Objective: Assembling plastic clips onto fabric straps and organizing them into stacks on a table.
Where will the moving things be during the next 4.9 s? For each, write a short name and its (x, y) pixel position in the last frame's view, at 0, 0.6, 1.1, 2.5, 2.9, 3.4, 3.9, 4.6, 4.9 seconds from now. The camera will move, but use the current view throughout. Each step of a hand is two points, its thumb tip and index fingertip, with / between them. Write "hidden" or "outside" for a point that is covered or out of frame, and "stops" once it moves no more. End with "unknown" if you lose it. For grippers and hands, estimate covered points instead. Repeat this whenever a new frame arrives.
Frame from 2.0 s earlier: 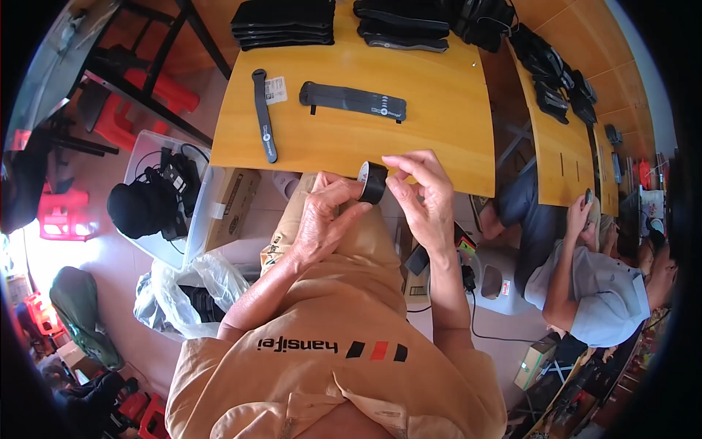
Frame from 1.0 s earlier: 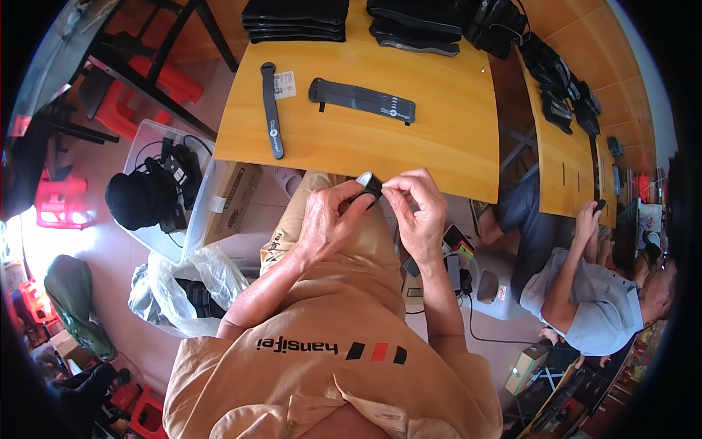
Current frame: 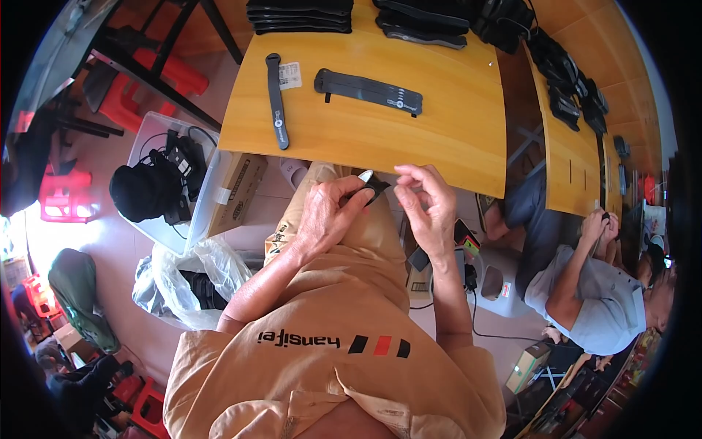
black tape roll: (370, 185) (361, 186) (354, 198) (343, 266) (354, 233) (375, 253) (456, 267) hidden hidden
small piece of black tape: hidden hidden hidden hidden (416, 233) (388, 226) (434, 235) (470, 242) (432, 204)
left hand: (369, 193)/(363, 200) (362, 209)/(362, 201) (355, 208)/(354, 202) (345, 256)/(344, 265) (348, 225)/(348, 239) (376, 247)/(376, 250) (339, 233)/(338, 221) (333, 230)/(333, 222) (361, 218)/(362, 212)
right hand: (400, 185)/(401, 168) (380, 201)/(387, 196) (366, 215)/(372, 212) (354, 274)/(363, 276) (424, 234)/(414, 243) (381, 262)/(383, 226) (449, 269)/(465, 258) (469, 249)/(477, 239) (430, 217)/(422, 205)

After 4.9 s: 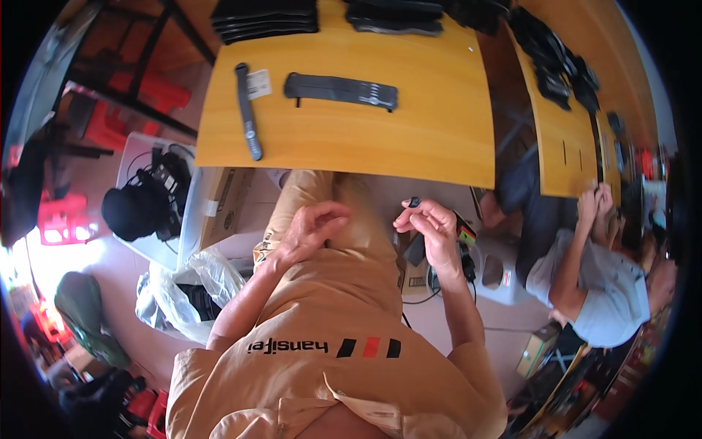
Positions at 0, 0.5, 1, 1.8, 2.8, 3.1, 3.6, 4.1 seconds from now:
small piece of black tape: (415, 202) (351, 186) (314, 183) (328, 200) (348, 178) (350, 175) (353, 180) (357, 181)
left hand: (343, 222)/(344, 215) (344, 192)/(344, 182) (308, 184)/(310, 180) (321, 205)/(329, 194) (334, 184)/(345, 177) (336, 181)/(346, 177) (339, 184)/(348, 178) (350, 187)/(352, 181)
right hand: (414, 215)/(404, 204) (354, 205)/(346, 194) (387, 166)/(377, 152) (348, 171)/(347, 148) (351, 159)/(344, 146) (358, 157)/(344, 147) (355, 160)/(345, 151) (357, 167)/(354, 154)

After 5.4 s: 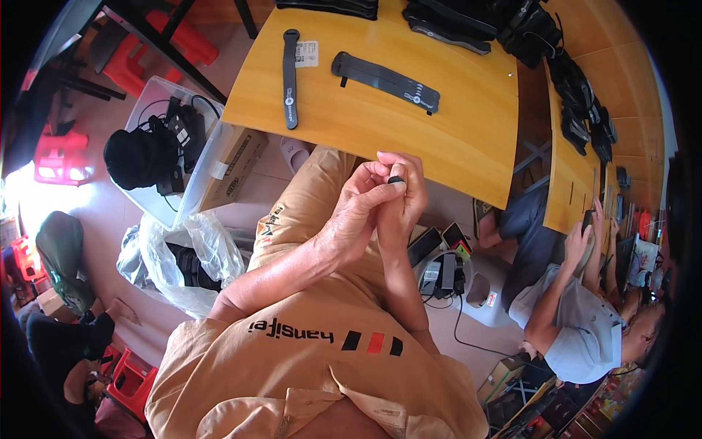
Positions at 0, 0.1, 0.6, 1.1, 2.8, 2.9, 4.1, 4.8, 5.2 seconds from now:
small piece of black tape: (395, 180) (396, 182) (391, 191) (386, 201) (372, 219) (371, 220) (372, 211) (365, 219) (405, 166)
left hand: (399, 186)/(385, 171) (401, 190)/(389, 175) (393, 185)/(400, 189) (384, 216)/(397, 194) (373, 241)/(383, 208) (372, 241)/(383, 207) (359, 217)/(378, 191) (372, 224)/(377, 217) (301, 106)/(282, 99)
right hand: (397, 166)/(385, 158) (397, 168)/(387, 162) (385, 177)/(382, 165) (380, 196)/(375, 161) (361, 213)/(382, 140) (361, 212)/(383, 141) (362, 203)/(381, 152) (356, 213)/(353, 158) (394, 156)/(401, 142)

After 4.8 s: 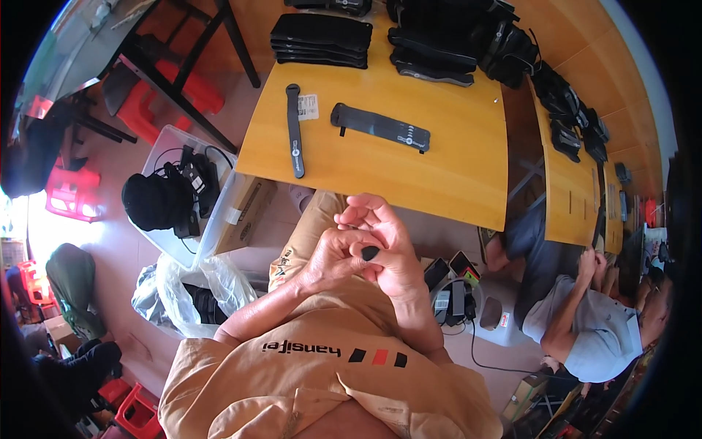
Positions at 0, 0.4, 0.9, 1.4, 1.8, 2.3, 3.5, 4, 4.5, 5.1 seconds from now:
small piece of black tape: (370, 252) (403, 203) (367, 219) (339, 247) (362, 239) (367, 241) (365, 230) (359, 231) stops
dark gray strap with white logo: (294, 130) (294, 130) (267, 156) (306, 182) (308, 181) (311, 178) (310, 167) (331, 166) (321, 170) (317, 177)
left hand: (376, 257)/(380, 250) (309, 155)/(291, 150) (290, 165)/(291, 178) (321, 192)/(334, 200) (339, 209)/(348, 201) (347, 213)/(351, 204) (353, 201)/(350, 207) (358, 218)/(338, 225) (357, 227)/(346, 237) (354, 227)/(327, 231)
right hand: (361, 248)/(356, 200) (393, 196)/(398, 183) (359, 212)/(359, 204) (337, 233)/(334, 217) (356, 226)/(354, 215) (366, 227)/(361, 221) (369, 218)/(368, 213) (358, 219)/(359, 216) (352, 222)/(355, 215) (355, 220)/(353, 218)

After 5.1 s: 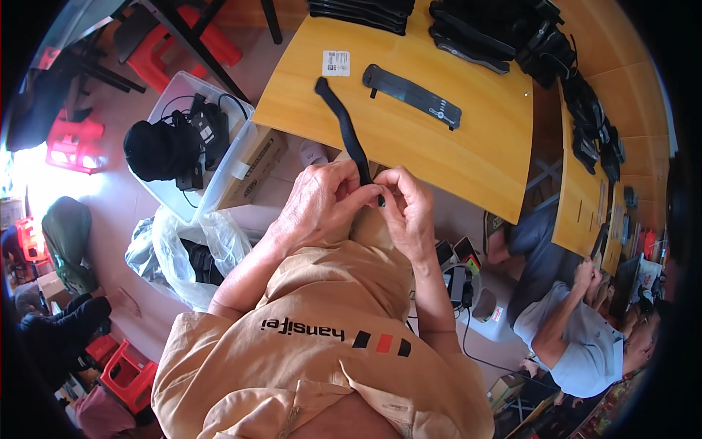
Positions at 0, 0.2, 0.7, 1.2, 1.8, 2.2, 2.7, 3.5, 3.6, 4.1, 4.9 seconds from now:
small piece of black tape: (381, 201) (373, 201) (391, 198) (390, 208) (402, 214) (409, 207) (480, 204) (526, 194) (529, 200) (494, 206) (467, 185)
dark gray strap with white logo: (349, 134) (361, 131) (370, 134) (372, 137) (374, 153) (369, 170) (240, 178) (200, 124) (203, 126) (324, 85) (325, 77)
dark gray strap with white logo: hidden hidden hidden hidden hidden (382, 203) (397, 193) (481, 169) (509, 197) (470, 164) (430, 171)
left hand: (378, 195)/(347, 196) (368, 190)/(348, 192) (361, 187)/(356, 197) (369, 189)/(358, 201) (386, 198)/(364, 210) (371, 201)/(347, 228) (159, 164)/(144, 192) (146, 131)/(134, 162) (143, 136)/(133, 168) (300, 116)/(314, 136) (408, 149)/(401, 116)
right hand: (378, 187)/(377, 184) (371, 188)/(374, 185) (380, 184)/(377, 183) (372, 193)/(384, 187) (387, 194)/(387, 207) (396, 193)/(399, 214) (480, 187)/(473, 210) (526, 189)/(514, 192) (531, 191)/(524, 198) (499, 190)/(503, 190) (460, 174)/(460, 162)

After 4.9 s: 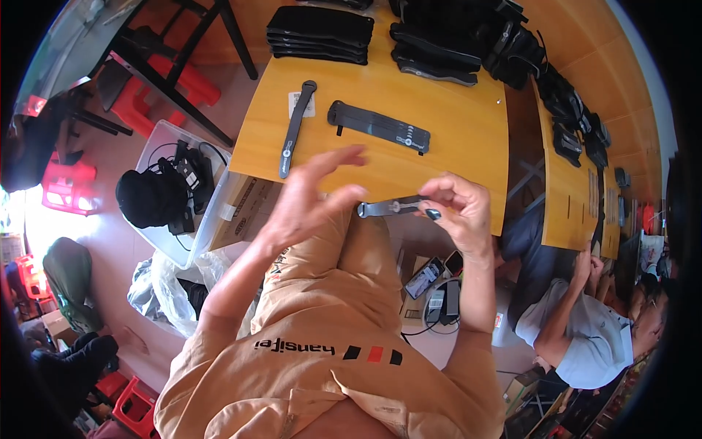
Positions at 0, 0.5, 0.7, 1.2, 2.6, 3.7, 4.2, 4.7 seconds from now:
small piece of black tape: (433, 214) (438, 190) (435, 172) (427, 162) (423, 160) stops
dark gray strap with white logo: (395, 205) (377, 170) (378, 149) (375, 141) stops
left hand: (367, 190)/(360, 156) (337, 165)/(334, 167) (334, 138)/(334, 140) (331, 129)/(325, 126) (331, 123)/(322, 125) stops
right hand: (425, 204)/(423, 192) (432, 182)/(431, 176) (430, 166)/(430, 159) (425, 156)/(429, 153) stops

